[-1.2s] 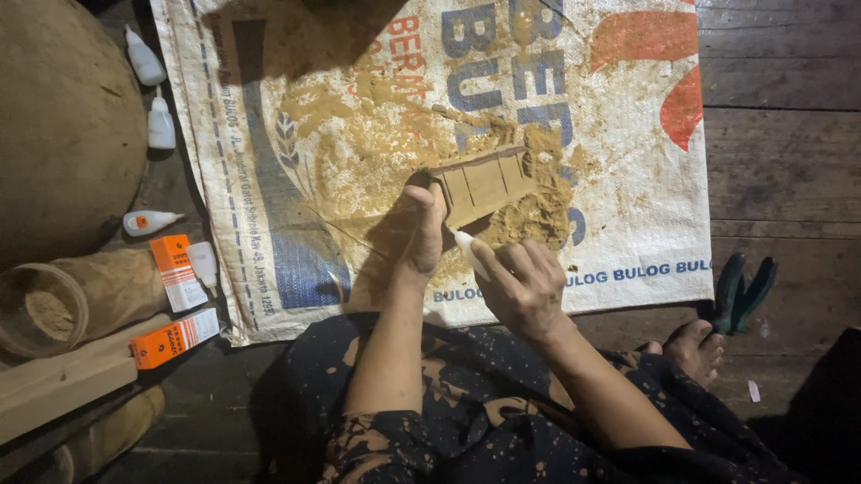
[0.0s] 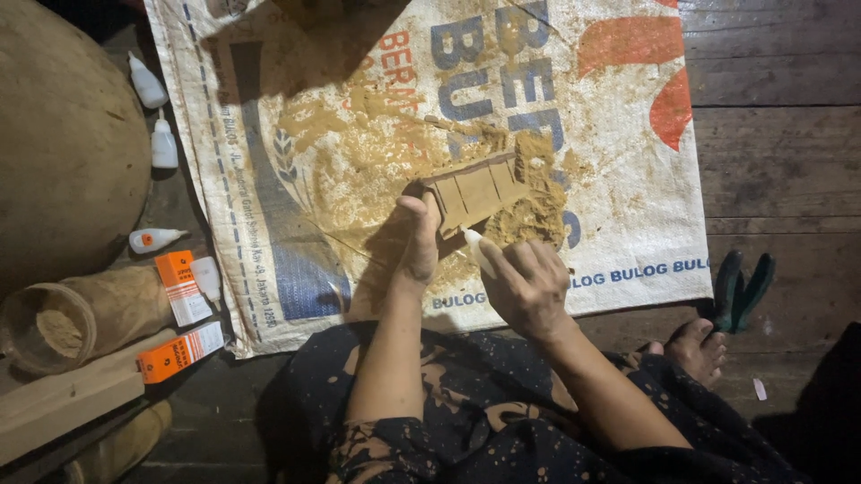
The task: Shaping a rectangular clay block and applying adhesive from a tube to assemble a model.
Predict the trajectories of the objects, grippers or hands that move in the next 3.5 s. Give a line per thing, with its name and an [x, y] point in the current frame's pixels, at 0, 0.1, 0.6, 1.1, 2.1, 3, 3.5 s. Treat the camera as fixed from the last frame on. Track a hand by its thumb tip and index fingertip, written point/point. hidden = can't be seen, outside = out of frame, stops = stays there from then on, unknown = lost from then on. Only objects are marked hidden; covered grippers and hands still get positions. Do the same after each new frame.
small white glue bottle: [482, 250] [482, 250] [489, 246] [499, 241] [510, 237] [522, 231] [526, 229]
left hand: [400, 199]/[435, 179] [399, 199]/[431, 180] [401, 210]/[437, 176] [403, 200]/[438, 177] [398, 217]/[430, 188] [400, 207]/[432, 215] [401, 208]/[432, 218]
right hand: [491, 256]/[486, 253] [491, 253]/[487, 252] [493, 253]/[494, 247] [501, 245]/[501, 242] [514, 240]/[513, 236] [525, 232]/[524, 232] [531, 234]/[529, 229]

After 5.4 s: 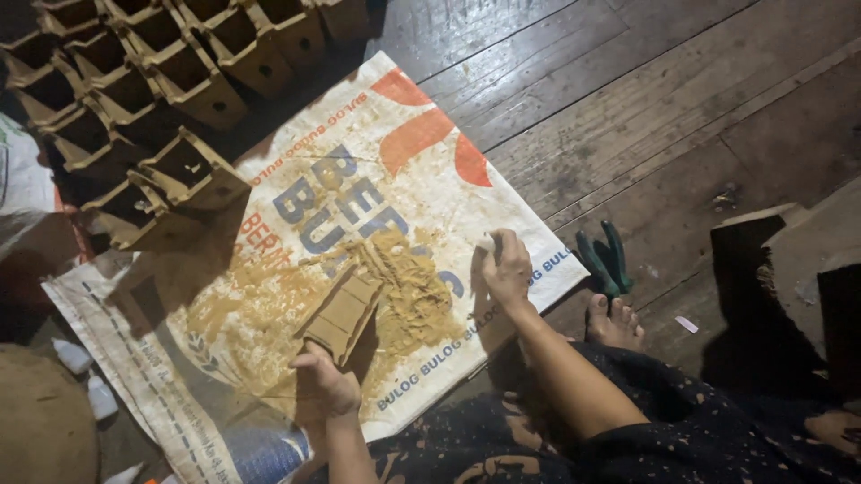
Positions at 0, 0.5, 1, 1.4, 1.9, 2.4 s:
brown rectangular clay model: [342, 317] [324, 309] [333, 314] [333, 319] stops
left hand: [293, 365]/[319, 360] [326, 363]/[307, 347] [295, 371]/[286, 377] [320, 373]/[311, 336] [296, 362]/[289, 365] [281, 448]/[290, 393]

